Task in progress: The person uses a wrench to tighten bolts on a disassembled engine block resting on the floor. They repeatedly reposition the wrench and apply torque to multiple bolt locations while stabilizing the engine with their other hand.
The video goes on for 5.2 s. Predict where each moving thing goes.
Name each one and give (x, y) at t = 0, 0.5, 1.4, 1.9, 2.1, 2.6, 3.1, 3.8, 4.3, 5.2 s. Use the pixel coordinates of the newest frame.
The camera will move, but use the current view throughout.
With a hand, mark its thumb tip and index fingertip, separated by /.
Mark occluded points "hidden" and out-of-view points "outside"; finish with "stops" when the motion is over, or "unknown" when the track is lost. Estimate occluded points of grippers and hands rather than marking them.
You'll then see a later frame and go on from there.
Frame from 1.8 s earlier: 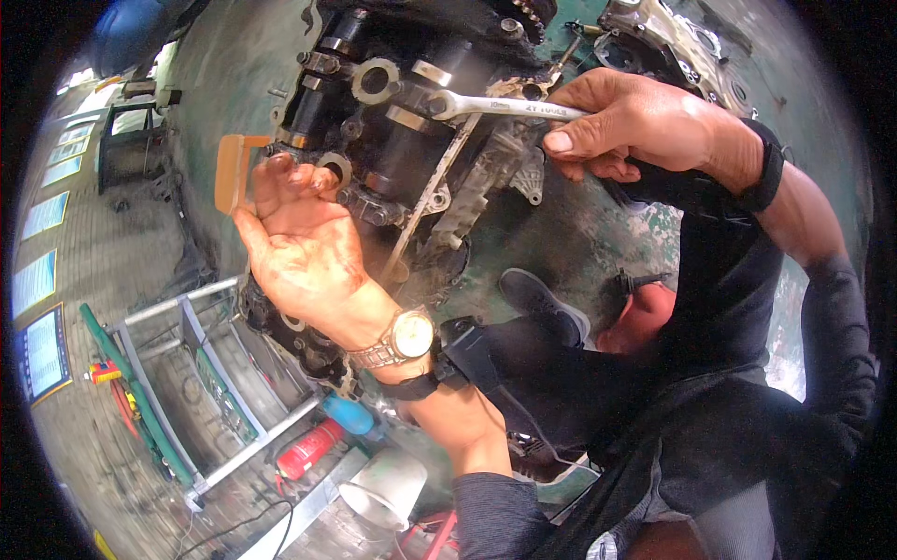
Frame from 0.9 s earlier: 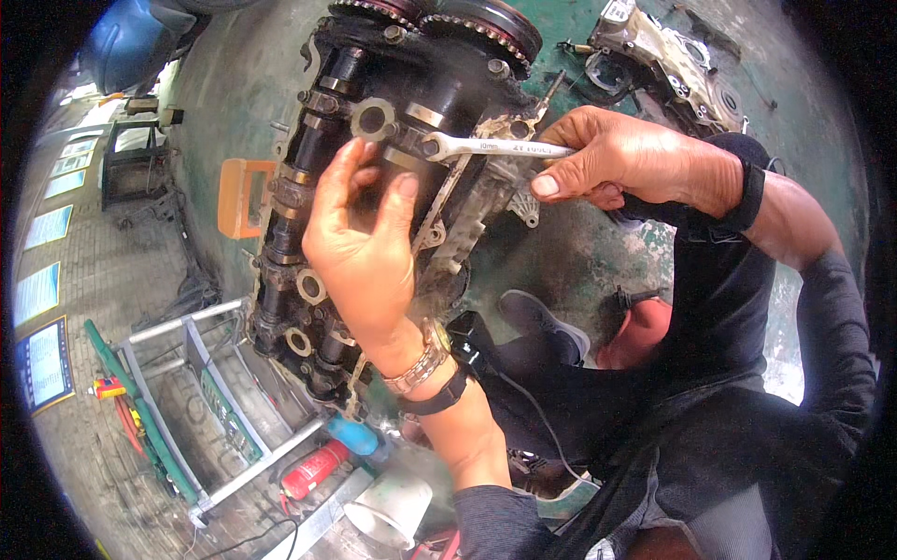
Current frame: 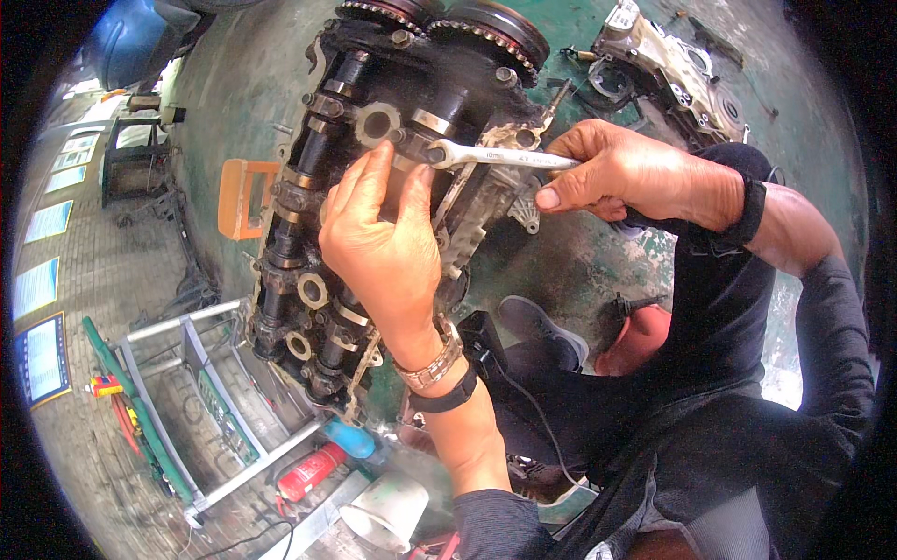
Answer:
silver combination wrench: (524, 158) (523, 159) (502, 109) (491, 105) (489, 107) (480, 123) (460, 147) (479, 172) (470, 185) (451, 209)
left hand: (423, 174)/(386, 144) (422, 174)/(386, 145) (434, 165)/(396, 137) (435, 158)/(402, 131) (433, 155)/(402, 131) (432, 154)/(403, 133) (422, 169)/(391, 135) (417, 174)/(389, 137) (410, 179)/(388, 139) (386, 190)/(385, 143)
right hand: (538, 203)/(549, 213) (543, 205)/(551, 211) (540, 104)/(540, 102) (522, 102)/(532, 101) (521, 108)/(528, 102) (515, 127)/(522, 122) (495, 160)/(501, 146) (474, 223)/(495, 218) (466, 254)/(486, 247) (434, 257)/(463, 268)

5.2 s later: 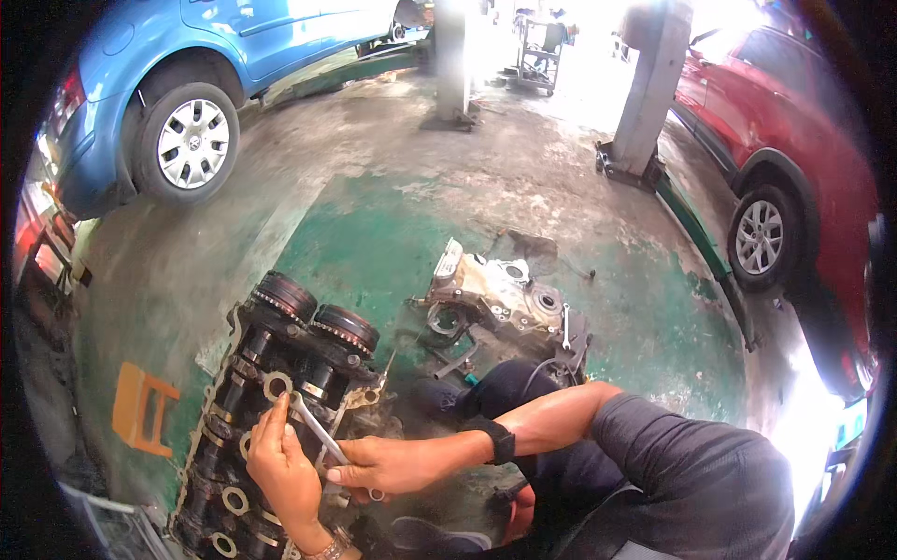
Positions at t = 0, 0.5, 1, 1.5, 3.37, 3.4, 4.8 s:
silver combination wrench: (331, 444) (347, 403) (350, 383) (348, 383) (352, 428) (353, 428) (353, 383)
left hand: (285, 431)/(282, 398) (293, 421)/(287, 396) (295, 419)/(287, 395) (302, 420)/(293, 387) (309, 409)/(301, 382) (309, 410)/(302, 383) (301, 423)/(290, 388)
right hand: (325, 474)/(346, 483) (377, 416)/(359, 399) (373, 374)/(366, 378) (368, 371)/(364, 375) (366, 452)/(350, 441) (368, 452)/(352, 441) (375, 371)/(365, 377)

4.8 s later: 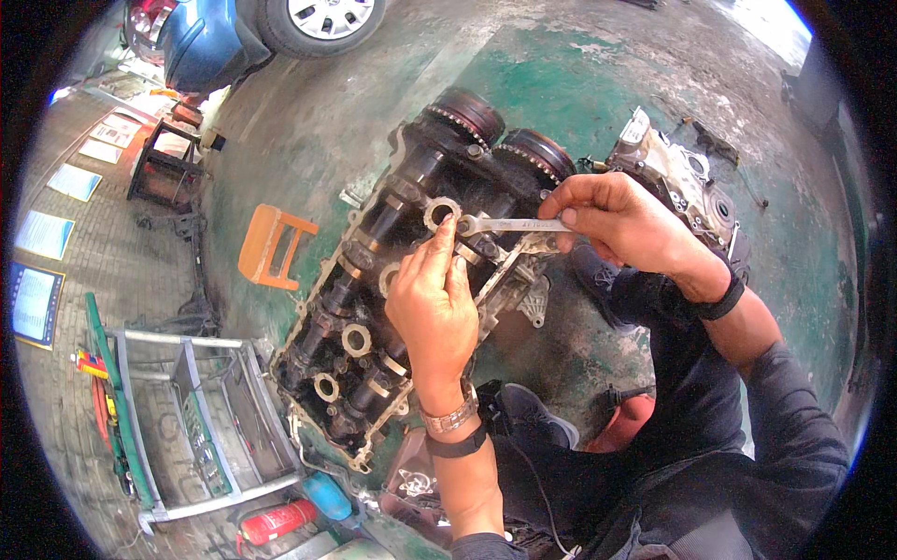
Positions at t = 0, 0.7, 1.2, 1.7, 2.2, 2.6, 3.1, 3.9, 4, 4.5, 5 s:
silver combination wrench: (533, 225) (524, 221) (527, 217) (522, 257) (502, 286) (523, 240) (537, 218) (530, 223) (529, 226) (514, 251) (484, 286)
right hand: (563, 217)/(547, 221) (557, 211)/(552, 211) (558, 203)/(555, 197) (549, 311)/(536, 279) (524, 358)/(510, 318) (565, 285)/(542, 262) (579, 225)/(556, 214) (556, 220)/(540, 223) (556, 226)/(542, 222) (543, 309)/(515, 266) (506, 370)/(484, 341)

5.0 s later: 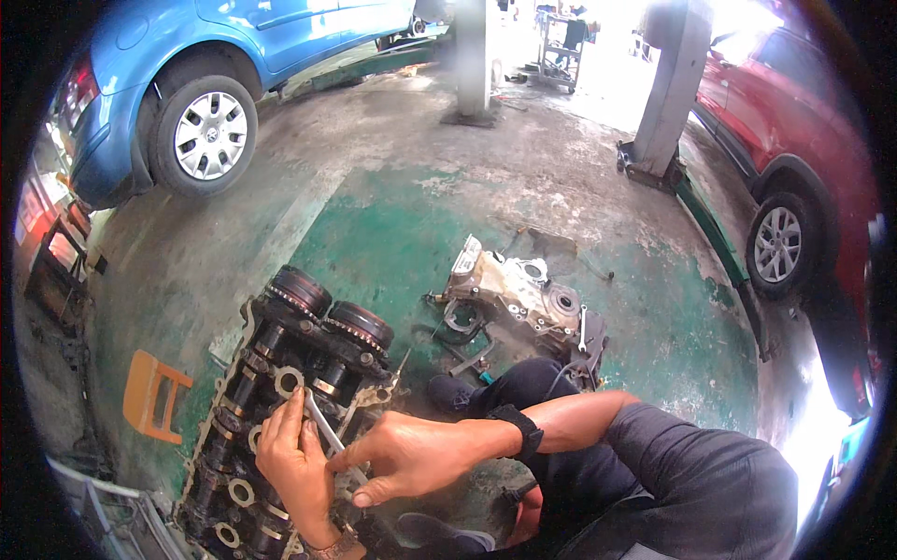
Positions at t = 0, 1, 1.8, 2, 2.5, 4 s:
silver combination wrench: (332, 438) (366, 382) (368, 381) (359, 394) (353, 416) (364, 374)
left hand: (307, 428)/(295, 390) (313, 415)/(297, 382) stops
right hand: (368, 502)/(345, 482) (393, 374)/(377, 374) (390, 388)/(373, 373) (392, 424)/(371, 400) (403, 490)/(368, 451) (393, 362)/(381, 367)

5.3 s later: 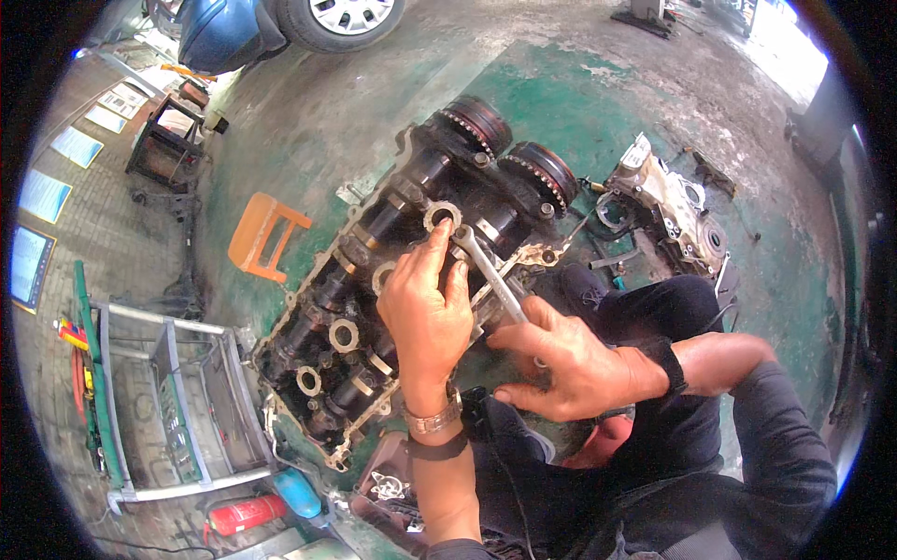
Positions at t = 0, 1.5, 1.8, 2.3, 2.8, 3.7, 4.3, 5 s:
silver combination wrench: (499, 287) (535, 215) (528, 218) (535, 227) (537, 230) (553, 227) (544, 231) (547, 235)
left hand: (456, 265)/(447, 221) (459, 262)/(441, 225) (460, 264)/(444, 227) (464, 263)/(456, 229) (472, 261)/(460, 226) (487, 239)/(482, 213) (489, 235)/(487, 213) (499, 233)/(493, 220)
right hand: (509, 396)/(495, 342) (571, 178)/(561, 199) (566, 183)/(557, 200) (567, 211)/(554, 220) (566, 226)/(575, 244) (584, 261)/(583, 244) (578, 266)/(579, 251) (578, 273)/(582, 257)

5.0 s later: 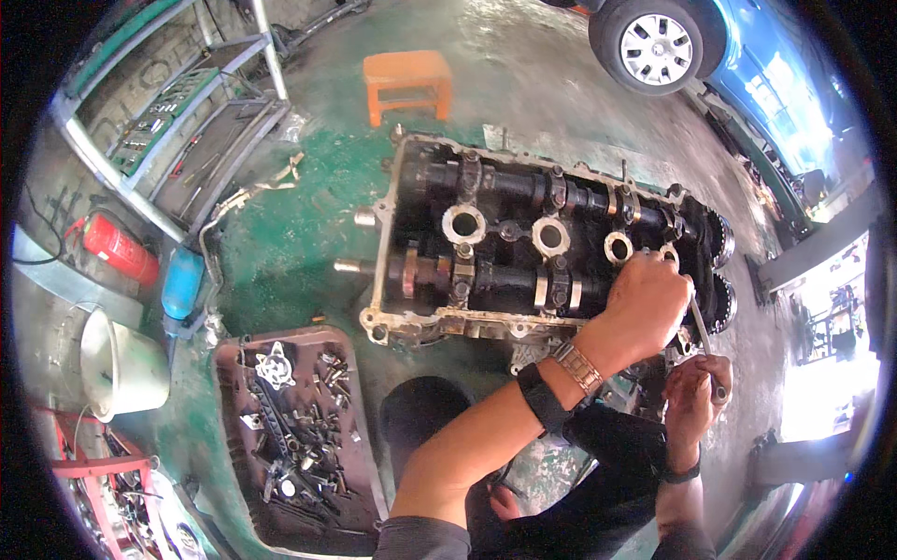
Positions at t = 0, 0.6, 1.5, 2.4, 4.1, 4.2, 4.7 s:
silver combination wrench: (704, 336) (705, 338) (691, 340) (711, 326) (701, 310) stops
left hand: (673, 304)/(676, 294) (674, 305)/(677, 296) (666, 296)/(679, 278) (648, 297)/(663, 268) stops
right hand: (705, 372)/(699, 366) (704, 381)/(701, 365) (659, 384)/(664, 360) (745, 338)/(724, 334) (735, 314)/(720, 314) stops

